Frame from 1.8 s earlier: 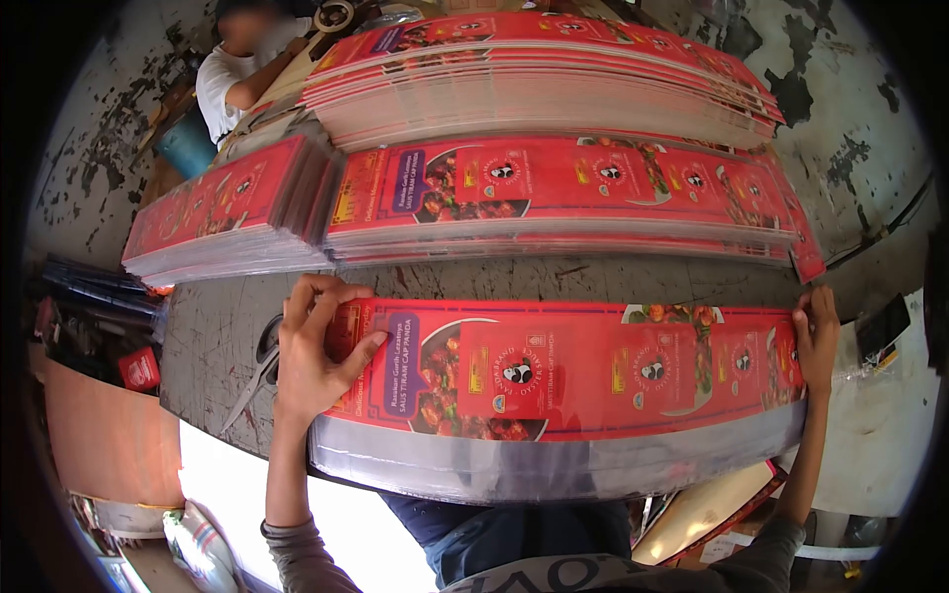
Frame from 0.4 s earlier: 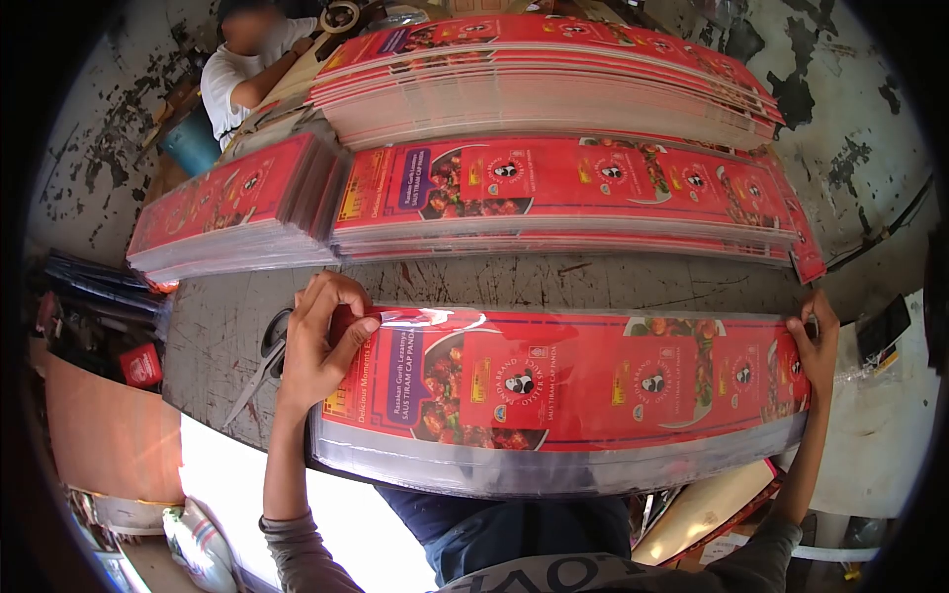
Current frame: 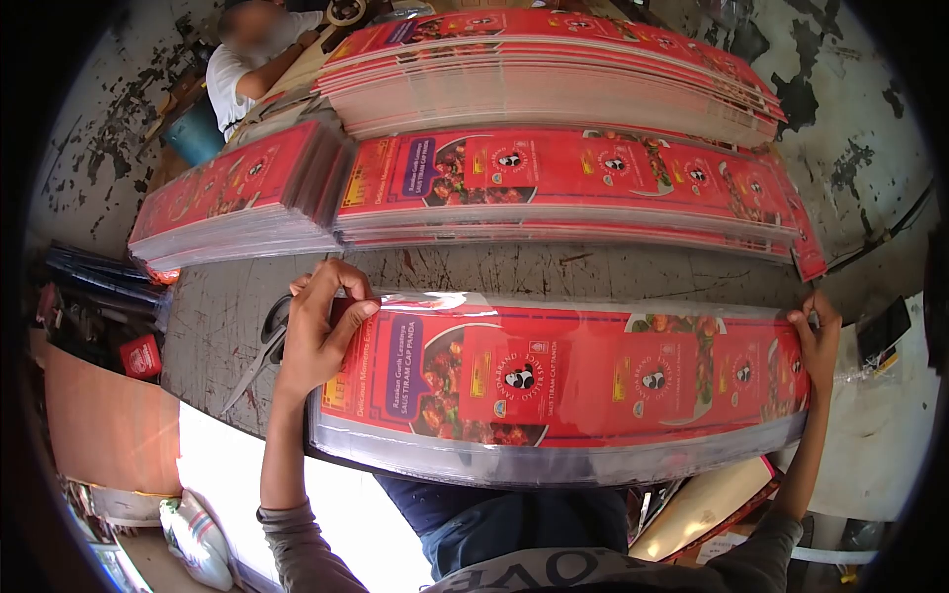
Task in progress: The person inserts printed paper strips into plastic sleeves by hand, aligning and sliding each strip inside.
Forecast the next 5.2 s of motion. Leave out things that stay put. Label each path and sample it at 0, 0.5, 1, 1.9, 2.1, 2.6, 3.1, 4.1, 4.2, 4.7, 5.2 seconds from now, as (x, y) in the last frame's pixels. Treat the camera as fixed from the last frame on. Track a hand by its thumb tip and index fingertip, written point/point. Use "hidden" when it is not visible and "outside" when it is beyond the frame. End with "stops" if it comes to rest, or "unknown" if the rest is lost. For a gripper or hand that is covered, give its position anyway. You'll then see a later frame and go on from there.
red printed paper strip: (578, 377) (580, 381) (582, 385) (566, 161) (566, 158) (563, 149) stops
clear plastic sleeve: (578, 382) (580, 381) (582, 385) (566, 164) (566, 161) (563, 149) stops
red printed paper strip: (531, 24) (531, 24) (531, 24) (531, 24) (531, 24) (542, 22) (559, 38) (609, 186) (604, 211) (581, 226) (574, 224)
left hand: (372, 302)/(355, 300) (379, 303)/(360, 300) (344, 297)/(319, 301) (434, 220)/(458, 181) (439, 226)/(456, 179) (435, 231)/(449, 174) unknown
right hand: (791, 309)/(811, 318) (789, 305)/(808, 315) (813, 301)/(831, 317) (692, 222)/(693, 179) (686, 196)/(691, 159) (624, 61)/(631, 33) (638, 133)/(644, 84) (701, 275)/(728, 147) (691, 286)/(711, 160) (673, 273)/(685, 173) (669, 269)/(678, 173)

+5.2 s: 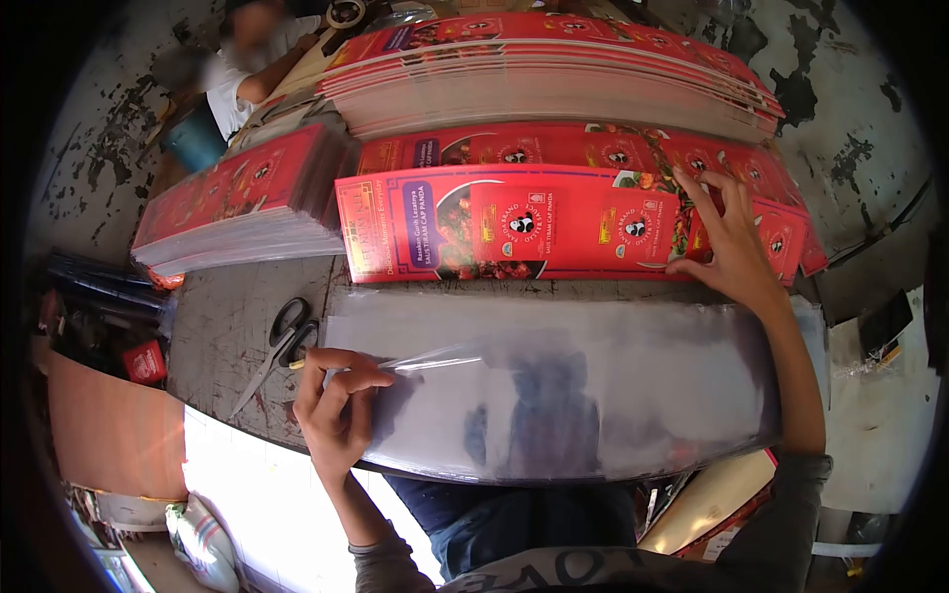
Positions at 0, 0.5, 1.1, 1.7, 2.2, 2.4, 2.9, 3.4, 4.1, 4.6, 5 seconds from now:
red printed paper strip: (581, 224) (576, 219) (588, 222) (599, 234) (432, 207) (257, 165) (445, 262) (634, 282) (640, 286) (642, 286) (648, 285)
clear plastic sleeve: (575, 388) (570, 392) (574, 393) (576, 393) (582, 390) (574, 388) (572, 406) (559, 406) stops
left hand: (369, 383)/(377, 374) (372, 392)/(391, 360) (388, 364)/(374, 344) (378, 367)/(394, 352) (387, 360)/(392, 350) (383, 360)/(397, 347) (394, 354)/(371, 347) (383, 346)/(356, 314) (356, 336)/(342, 309) (352, 338)/(331, 320) (356, 337)/(333, 317)
right hand: (674, 266)/(681, 172) (675, 269)/(684, 174) (676, 266)/(687, 178) (704, 242)/(720, 203) (594, 164)/(622, 118) (353, 109)/(408, 82) (582, 239)/(603, 217) (736, 272)/(756, 252) (741, 277)/(754, 241) (739, 276)/(757, 245) (746, 278)/(765, 255)

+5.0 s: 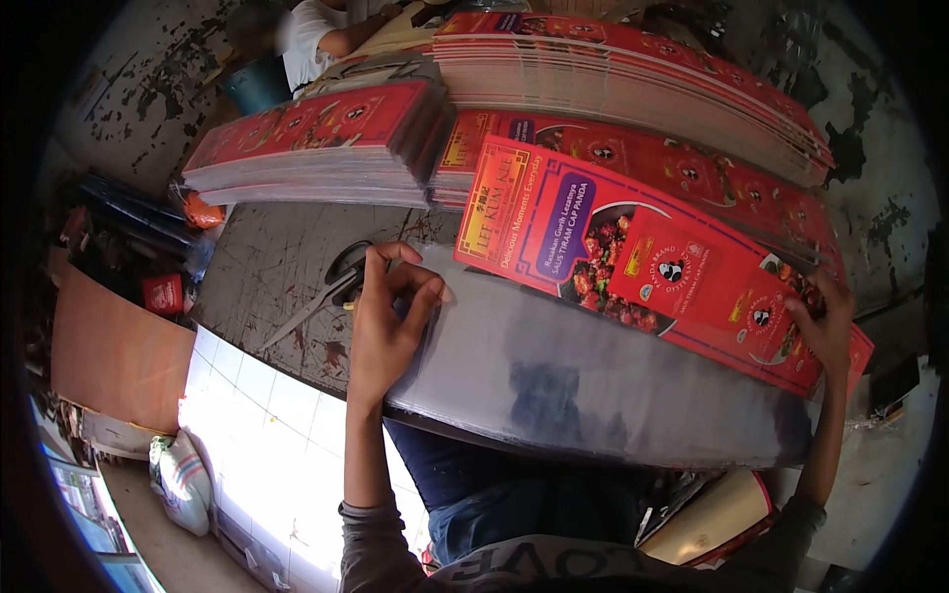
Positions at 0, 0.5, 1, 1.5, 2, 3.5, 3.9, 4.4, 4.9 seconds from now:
red printed paper strip: (709, 286) (710, 291) (708, 294) (698, 313) (694, 305) (690, 331) (684, 357) (683, 358) (679, 387)
clear plastic sleeve: (605, 385) (605, 385) (602, 386) (601, 395) (637, 393) (670, 384) (670, 383) (668, 385) (669, 392)
left hand: (431, 285)/(413, 259) (429, 285)/(413, 265) (433, 285)/(414, 268) (432, 287)/(416, 268) (439, 282)/(423, 250) (503, 267)/(512, 221) (489, 267)/(495, 234) (513, 283)/(518, 249) (522, 306)/(501, 274)
right hand: (785, 302)/(804, 285) (786, 302)/(804, 285) (786, 308)/(801, 284) (771, 313)/(787, 292) (769, 319)/(783, 280) (831, 330)/(840, 326) (833, 331)/(841, 340) (838, 333)/(842, 338) (839, 337)/(841, 349)

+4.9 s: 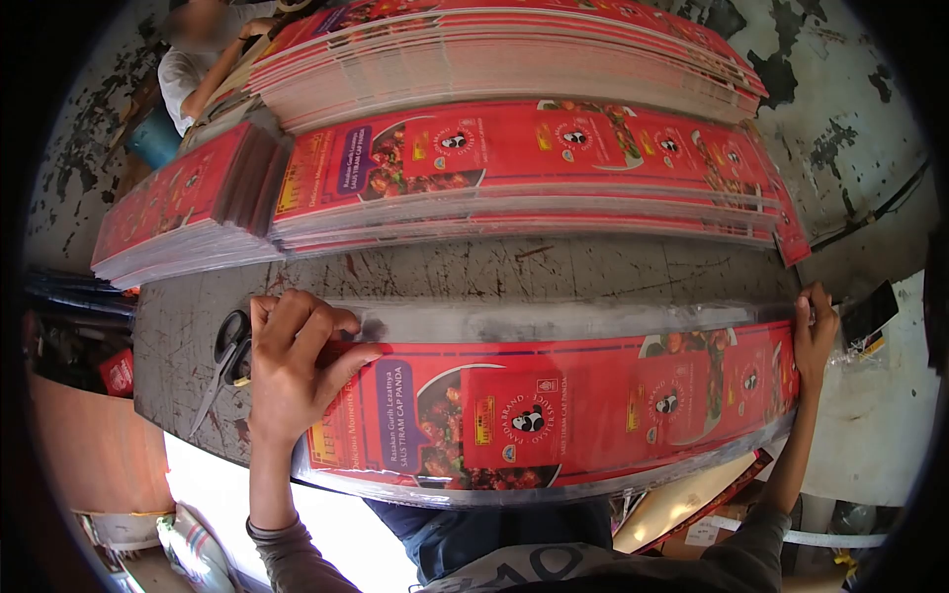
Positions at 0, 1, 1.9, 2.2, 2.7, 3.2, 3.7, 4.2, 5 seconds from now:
red printed paper strip: (593, 411) (590, 415) (593, 423) (591, 430) (606, 450) (552, 155) (537, 172) (511, 137) (506, 149)
clear plastic sleeve: (581, 418) (582, 416) (583, 424) (581, 430) (599, 452) (552, 159) (537, 176) (511, 140) (506, 153)
left hand: (379, 360)/(344, 333) (377, 368)/(342, 350) (369, 353)/(345, 342) (347, 356)/(328, 345) (288, 376)/(264, 375) (351, 189)/(342, 122) (381, 277)/(376, 175) (357, 224)/(346, 150) (361, 224)/(347, 154)
right hand: (800, 294)/(804, 304) (790, 300)/(805, 316) (799, 296)/(803, 312) (793, 332)/(808, 334) (860, 312)/(866, 322) (720, 121)/(729, 117) (719, 182)/(713, 135) (694, 165)/(693, 117) (658, 50)/(659, 19)

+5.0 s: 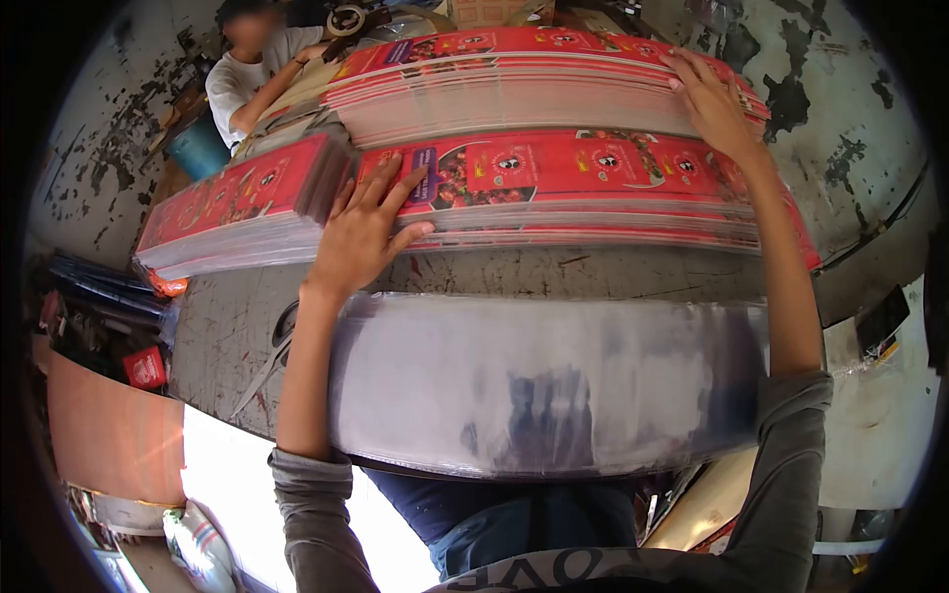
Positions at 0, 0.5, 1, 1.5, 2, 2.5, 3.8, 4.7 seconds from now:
red printed paper strip: (522, 39) (531, 46) (555, 96) (600, 173) (595, 210) (597, 208) (579, 217) (591, 214)
left hand: (428, 229)/(418, 169) (429, 228)/(418, 169) (306, 156)/(350, 139) (308, 214)/(320, 162) (256, 208)/(350, 187) (241, 207)/(330, 185) (252, 212)/(285, 181) (269, 215)/(305, 183)
right hand: (672, 85)/(672, 57) (665, 86)/(664, 61) (746, 164)/(718, 118) (710, 236)/(745, 157) (722, 234)/(730, 169) (719, 243)/(727, 171) (708, 255)/(721, 183) (710, 251)/(719, 179)

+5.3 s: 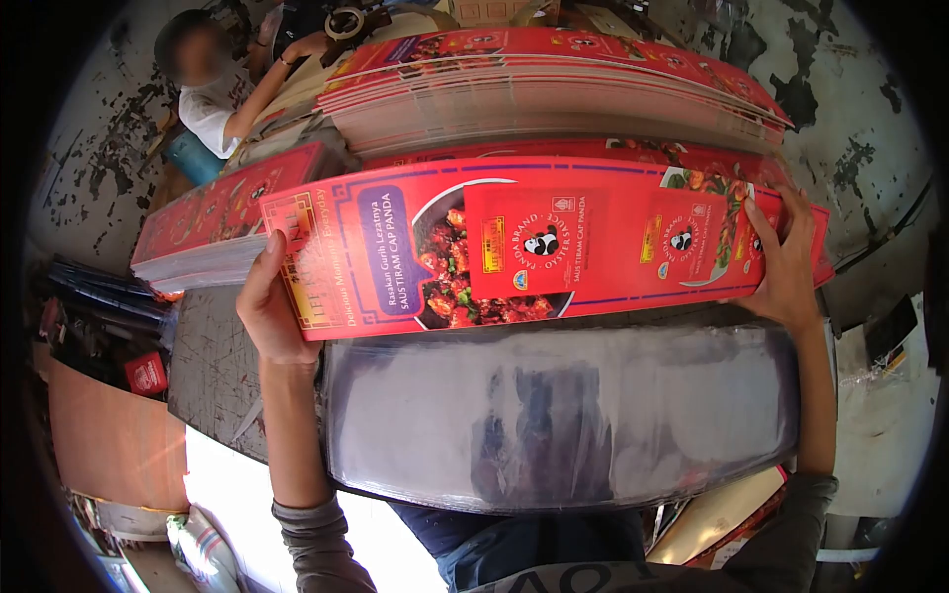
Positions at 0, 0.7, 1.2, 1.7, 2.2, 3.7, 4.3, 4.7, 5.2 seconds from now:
red printed paper strip: (617, 240) (616, 240) (615, 243) (612, 243) (611, 244) (624, 242) (593, 248) (597, 250) (443, 275)
clear plastic sleeve: (571, 420) (571, 420) (571, 420) (571, 420) (571, 420) (571, 420) (571, 420) (600, 418) (618, 421)
left hand: (259, 238)/(302, 204) (256, 240)/(298, 203) (255, 235)/(304, 201) (284, 210)/(336, 201) (342, 225)/(347, 213) (353, 226)/(290, 173) (435, 399)/(417, 353) (422, 404)/(422, 392) (419, 415)/(411, 418)
right hand: (725, 284)/(748, 198) (720, 299)/(747, 199) (719, 307)/(733, 203) (723, 307)/(723, 205) (723, 310)/(724, 203) (724, 297)/(735, 199) (718, 284)/(740, 201) (711, 268)/(735, 230) (607, 223)/(644, 162)

